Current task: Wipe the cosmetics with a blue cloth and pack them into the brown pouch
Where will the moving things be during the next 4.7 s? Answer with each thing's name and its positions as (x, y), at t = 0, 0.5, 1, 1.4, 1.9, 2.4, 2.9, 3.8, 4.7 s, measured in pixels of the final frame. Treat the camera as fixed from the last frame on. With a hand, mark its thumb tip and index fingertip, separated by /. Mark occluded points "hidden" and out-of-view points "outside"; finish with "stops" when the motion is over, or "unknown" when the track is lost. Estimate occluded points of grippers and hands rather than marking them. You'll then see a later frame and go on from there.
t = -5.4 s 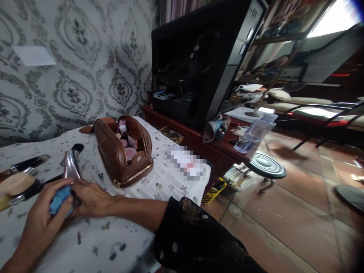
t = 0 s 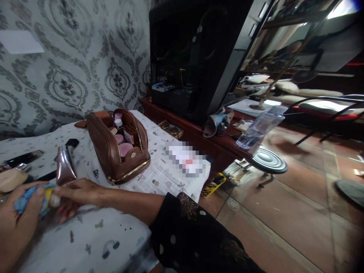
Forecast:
blue cloth: hidden (24, 198) (32, 196) (39, 201) (40, 207) (50, 205) (42, 207) (70, 168) (96, 156)
small bottle with yellow cap: (52, 198) (48, 204) (54, 198) (53, 196) (56, 203) (68, 185) (52, 191) (77, 150) (122, 134)
right hand: (41, 189)/(54, 203) (31, 225)/(49, 206) (36, 225)/(55, 191) (48, 209)/(50, 187) (45, 219)/(40, 196) (54, 197)/(66, 179) (46, 197)/(54, 185) (73, 160)/(79, 140) (119, 137)/(118, 130)

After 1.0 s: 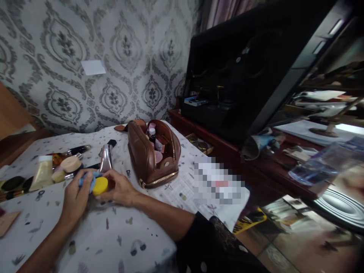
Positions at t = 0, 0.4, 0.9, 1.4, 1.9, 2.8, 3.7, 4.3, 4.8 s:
blue cloth: (88, 180) (90, 186) (90, 191) (96, 192) (92, 192) (120, 165) (136, 159) (134, 165) (134, 164)
small bottle with yellow cap: (100, 187) (99, 185) (100, 191) (110, 178) (100, 181) (129, 152) (157, 143) hidden hidden
left hand: (94, 171)/(96, 174) (95, 168)/(102, 172) (99, 171)/(101, 179) (99, 169)/(109, 177) (91, 167)/(102, 177) (123, 153)/(125, 151) (138, 175)/(160, 165) (137, 176)/(159, 164) (137, 178)/(160, 164)
right hand: (89, 205)/(100, 181) (95, 195)/(98, 177) (91, 203)/(91, 182) (99, 186)/(108, 173) (96, 185)/(101, 176) (127, 160)/(131, 144) (155, 145)/(153, 139) (148, 149)/(142, 147) (146, 150)/(141, 148)

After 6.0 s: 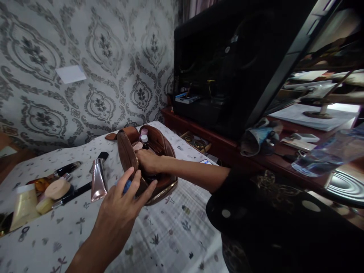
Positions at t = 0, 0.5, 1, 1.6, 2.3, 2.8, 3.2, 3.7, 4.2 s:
blue cloth: (127, 186) (128, 188) (130, 190) (129, 189) (125, 188) (125, 193) (126, 194) (117, 194) (53, 190)
left hand: (133, 195)/(154, 181) (128, 197)/(153, 183) (129, 197)/(154, 185) (123, 201)/(151, 185) (132, 197)/(152, 187) (134, 203)/(153, 189) (142, 204)/(152, 188) (126, 196)/(127, 181) (71, 194)/(74, 178)
right hand: (138, 166)/(135, 165) (134, 165)/(135, 166) (136, 165)/(136, 167) (153, 176)/(150, 174) (176, 197)/(159, 185) (173, 207)/(160, 192) (156, 222)/(140, 222) (119, 215)/(106, 221) (106, 212)/(101, 212)

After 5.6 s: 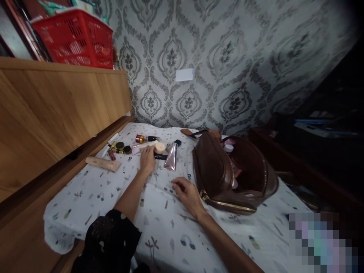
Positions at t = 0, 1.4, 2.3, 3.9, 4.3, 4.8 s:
blue cloth: hidden (159, 156) hidden (148, 144) (148, 145) (152, 144)
metallic pink tube: (171, 157) (179, 160) (184, 157) stops
amber and gold jar: (140, 139) (140, 139) (140, 139) (137, 137) (135, 139) (131, 142)
left hand: (151, 157)/(156, 147) (168, 165)/(180, 159) (180, 150)/(177, 145) (152, 139)/(152, 139) (151, 139)/(152, 139) (152, 138)/(152, 135)

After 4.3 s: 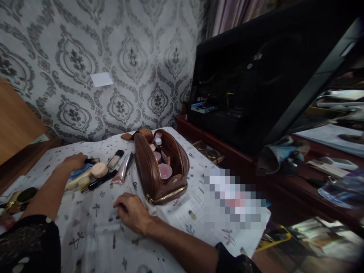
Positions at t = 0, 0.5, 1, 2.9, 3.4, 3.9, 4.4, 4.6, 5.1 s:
blue cloth: (80, 171) (82, 169) (70, 228) (113, 192) (102, 206) (94, 209) (95, 210) (101, 209) (107, 206)
black bottle with silver cap: (91, 161) (85, 160) (82, 199) (121, 198) (117, 203) (114, 199) (118, 197) (122, 192) (125, 185)
amber and gold jar: (52, 175) (44, 182) stops
left hand: (82, 163)/(85, 162) (78, 163)/(78, 159) (79, 204)/(81, 193) (120, 182)/(121, 179) (106, 183)/(108, 190) (99, 180)/(100, 184) (101, 181)/(104, 183) (103, 180)/(109, 183) (114, 190)/(117, 181)

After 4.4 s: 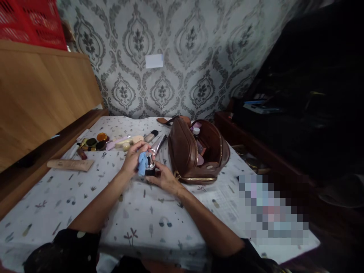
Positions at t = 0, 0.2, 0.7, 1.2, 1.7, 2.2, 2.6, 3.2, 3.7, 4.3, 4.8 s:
black bottle with silver cap: (150, 165) (153, 163) (157, 159) (153, 161) (153, 162) (154, 161) (151, 157) (148, 157) (150, 158) stops
left hand: (151, 145)/(149, 148) (150, 145)/(151, 150) (156, 155)/(157, 151) (153, 152)/(155, 153) (153, 157)/(153, 155) (154, 156)/(153, 152) (152, 153)/(151, 150) (148, 150)/(147, 146) (149, 152)/(150, 149) stops
right hand: (144, 177)/(144, 167) (146, 175)/(146, 166) (150, 167)/(151, 161) (147, 173)/(146, 165) (145, 177)/(147, 170) (146, 174)/(149, 166) (149, 169)/(149, 166) (152, 166)/(152, 159) (148, 170)/(148, 165) (147, 173)/(150, 165) (151, 171)/(150, 165)

